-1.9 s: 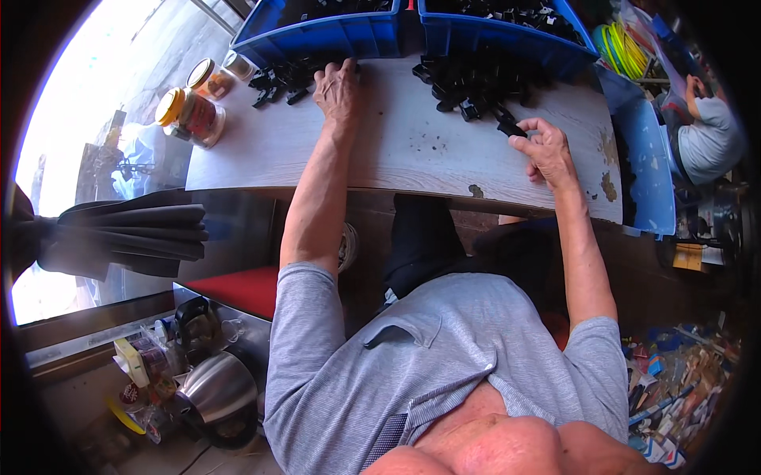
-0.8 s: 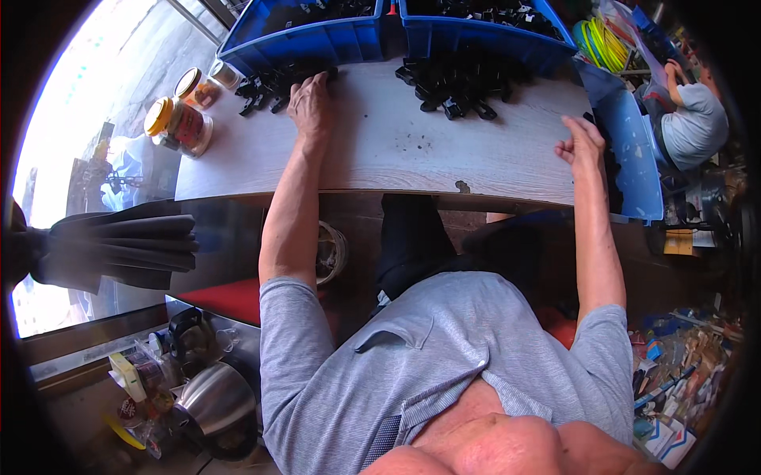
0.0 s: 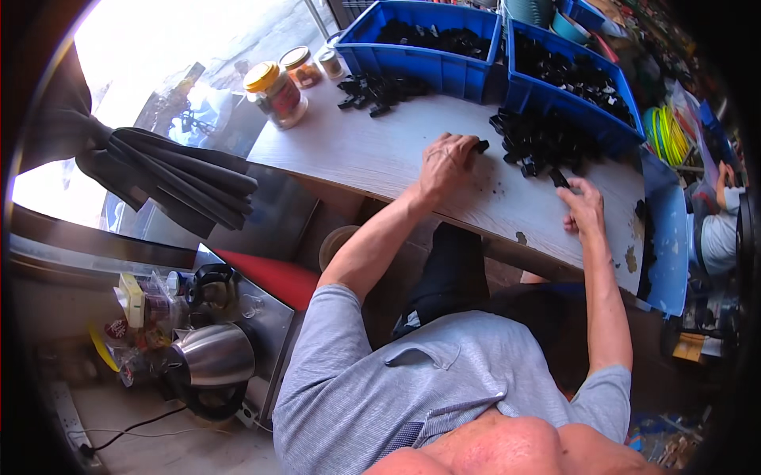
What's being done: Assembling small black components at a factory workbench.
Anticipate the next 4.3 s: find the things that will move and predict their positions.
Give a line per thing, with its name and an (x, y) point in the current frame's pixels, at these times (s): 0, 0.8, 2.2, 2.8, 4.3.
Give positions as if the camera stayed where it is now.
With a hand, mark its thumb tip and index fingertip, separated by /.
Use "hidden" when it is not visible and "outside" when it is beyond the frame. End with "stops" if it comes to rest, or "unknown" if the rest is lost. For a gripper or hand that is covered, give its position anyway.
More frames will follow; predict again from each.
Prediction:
small black plastic insert: (482, 146) (544, 196) hidden hidden hidden
black plastic clip: (559, 179) (551, 197) (557, 188) hidden hidden
small black plastic insert: hidden hidden (400, 111) (408, 114) (437, 130)
left hand: (473, 152)/(475, 143) (531, 195)/(546, 185) (393, 112)/(390, 107) (403, 123)/(405, 109) (429, 137)/(433, 125)
right hand: (560, 190)/(565, 185) (553, 206)/(550, 194) (559, 196)/(565, 193) (613, 193)/(619, 194) (571, 175)/(574, 166)

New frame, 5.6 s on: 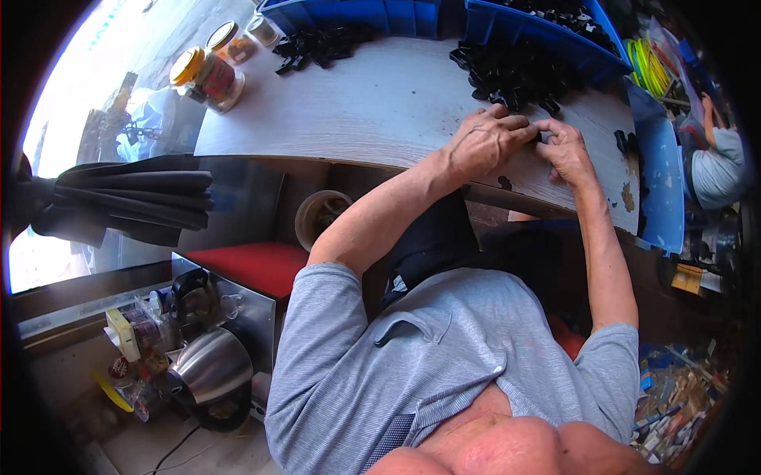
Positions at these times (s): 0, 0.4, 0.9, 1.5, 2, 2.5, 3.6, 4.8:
black plastic clip: (541, 137) (524, 142) (573, 133) (628, 144) stops
small black plastic insert: hidden hidden hidden (385, 80) (467, 110) (524, 119) hidden hidden
black plastic clip: hidden hidden hidden (547, 104) (526, 117) (528, 127) (524, 131) hidden
small black plastic insert: hidden hidden hidden (375, 53) (375, 53) (375, 53) (375, 53) (411, 55)
left hand: (514, 140)/(535, 124) (509, 151)/(527, 127) (332, 55)/(323, 50) (378, 94)/(379, 73) (462, 119)/(461, 99) (519, 127)/(521, 111) (506, 146)/(518, 128) (402, 65)/(400, 53)
right hand: (535, 146)/(530, 129) (530, 145)/(529, 130) (571, 134)/(574, 130) (565, 111)/(572, 109) (527, 119)/(538, 132) (529, 136)/(527, 113) (522, 140)/(520, 126) (529, 88)/(534, 81)

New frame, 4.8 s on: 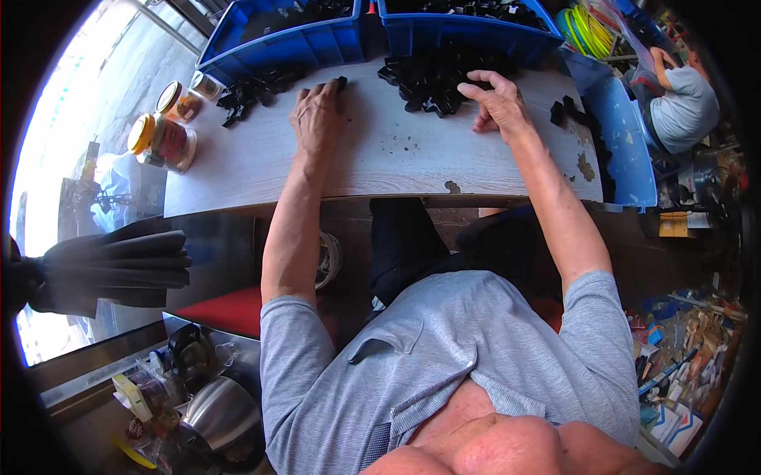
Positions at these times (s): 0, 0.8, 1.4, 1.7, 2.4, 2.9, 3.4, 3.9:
small black plastic insert: (341, 83) (421, 124) (461, 121) (454, 117) (483, 145) (478, 147) (490, 147) (485, 145)
black plastic clip: hidden (468, 114) (497, 112) (483, 148) (483, 155) (487, 151) (495, 153) (487, 146)
left hand: (337, 94)/(333, 82) (414, 134)/(417, 120) (451, 129)/(454, 115) (445, 126)/(446, 112) (470, 160)/(478, 143) (477, 159)/(476, 139) (484, 154)/(482, 140) (471, 150)/(475, 133)
right hand: (462, 86)/(468, 77) (479, 126)/(482, 124) (507, 126)/(505, 122) (501, 147)/(503, 138) (491, 153)/(493, 148) (492, 138)/(497, 143) (493, 146)/(496, 138) (484, 160)/(491, 151)

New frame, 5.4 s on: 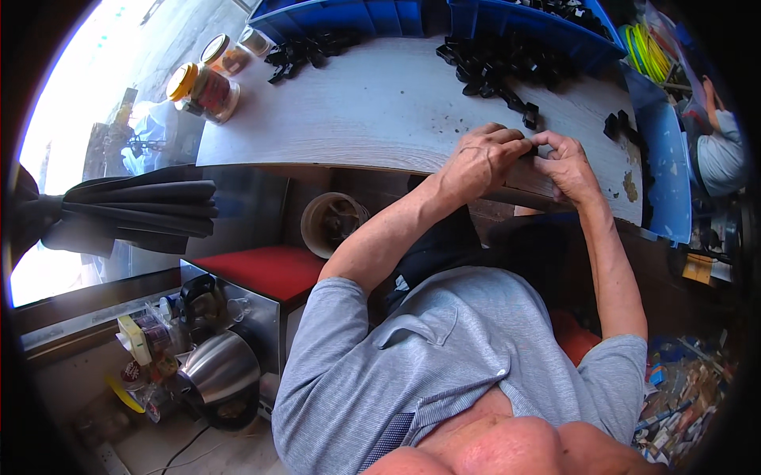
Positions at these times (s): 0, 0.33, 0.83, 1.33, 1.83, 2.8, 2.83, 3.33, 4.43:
black plastic clip: (533, 151) (534, 151) (532, 142) (536, 136) (539, 135) (583, 121) (584, 119) hidden hidden
small black plastic insert: hidden hidden hidden hidden (366, 60) (393, 63) (394, 62) (413, 68) (417, 92)
left hand: (510, 157)/(529, 144) (511, 163)/(528, 147) (346, 50)/(345, 29) (355, 65)/(362, 48) (355, 70)/(360, 49) (398, 72)/(393, 64) (397, 71)/(392, 65) (407, 80)/(413, 72) (403, 106)/(414, 81)
right hand: (533, 160)/(529, 146) (533, 160)/(530, 145) (531, 151)/(537, 140) (535, 147)/(542, 138) (538, 144)/(543, 137) (579, 124)/(585, 125) (582, 123)/(589, 124) (633, 127)/(633, 138) (533, 120)/(542, 117)

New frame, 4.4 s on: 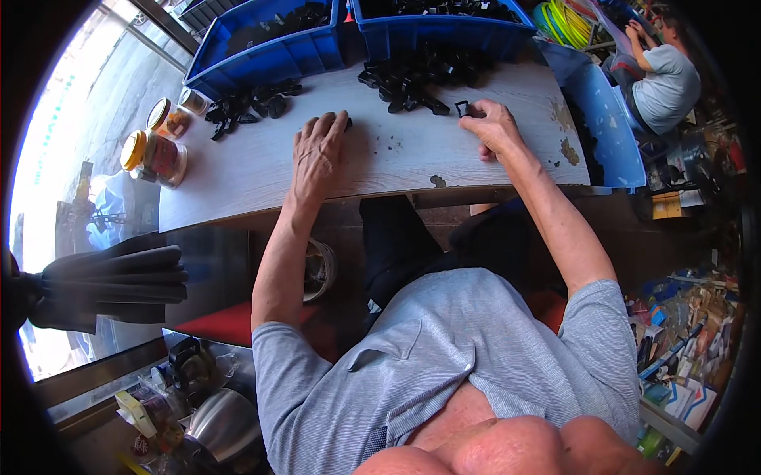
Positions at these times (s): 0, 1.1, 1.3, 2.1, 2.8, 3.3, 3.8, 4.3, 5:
black plastic clip: (467, 110) (451, 135) (457, 135) (452, 124) (559, 104) hidden hidden hidden hidden
small black plastic insert: (347, 121) (446, 137) hidden hidden hidden hidden hidden hidden hidden
black plastic clip: (438, 108) (438, 108) (438, 108) (438, 108) (438, 108) (437, 108) (435, 107) (425, 120) (416, 120)
small black plastic insert: hidden hidden hidden hidden hidden (332, 96) (342, 93) (362, 99) (409, 110)
left hand: (338, 137)/(343, 111) (436, 143)/(449, 127) (437, 150)/(452, 127) (286, 113)/(289, 92) (301, 114)/(306, 95) (326, 103)/(326, 92) (334, 99)/(330, 98) (356, 110)/(357, 95) (401, 121)/(405, 105)
right hand: (461, 119)/(470, 114) (457, 145)/(450, 130) (458, 145)/(450, 132) (454, 133)/(460, 125) (556, 97)/(559, 101) (445, 103)/(454, 107) (435, 113)/(442, 113) (431, 122)/(436, 108) (427, 117)/(427, 114)

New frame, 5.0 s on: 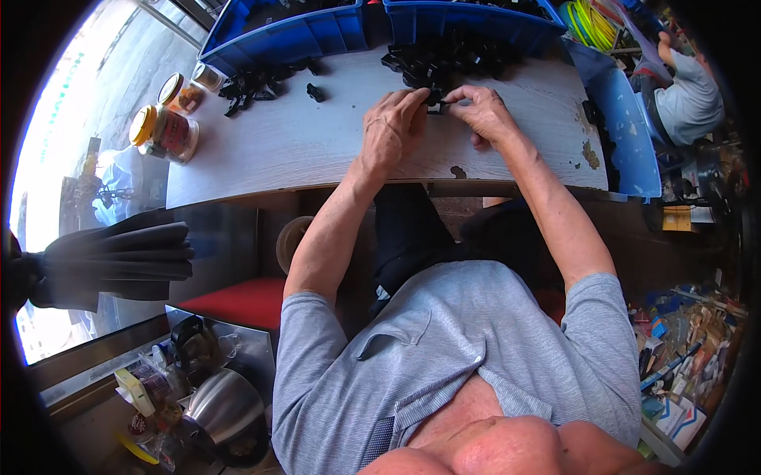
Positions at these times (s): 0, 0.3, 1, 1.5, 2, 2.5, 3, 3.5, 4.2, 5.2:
black plastic clip: (438, 108) (440, 108) (456, 110) (455, 105) (534, 88) hidden hidden hidden hidden hidden
small black plastic insert: (315, 91) (315, 91) (315, 91) (325, 90) (334, 90) (354, 94) (395, 101) (400, 94) (437, 98) (442, 110)
black plastic clip: hidden hidden hidden hidden hidden hidden (453, 84) (448, 92) (446, 98) (447, 111)
left hand: (423, 107)/(428, 91) (425, 112)/(433, 97) (436, 121)/(453, 103) (352, 89)/(339, 75) (327, 100)/(330, 83) (345, 111)/(345, 88) (392, 111)/(391, 96) (400, 105)/(396, 91) (431, 102)/(435, 87) (423, 117)/(439, 104)
right hand: (449, 106)/(449, 102) (449, 107)/(450, 102) (452, 119)/(450, 105) (457, 112)/(461, 105) (537, 92)/(539, 96) (510, 95)/(516, 85) (445, 99)/(444, 78) (451, 100)/(459, 94) (437, 112)/(438, 102) (441, 124)/(431, 107)

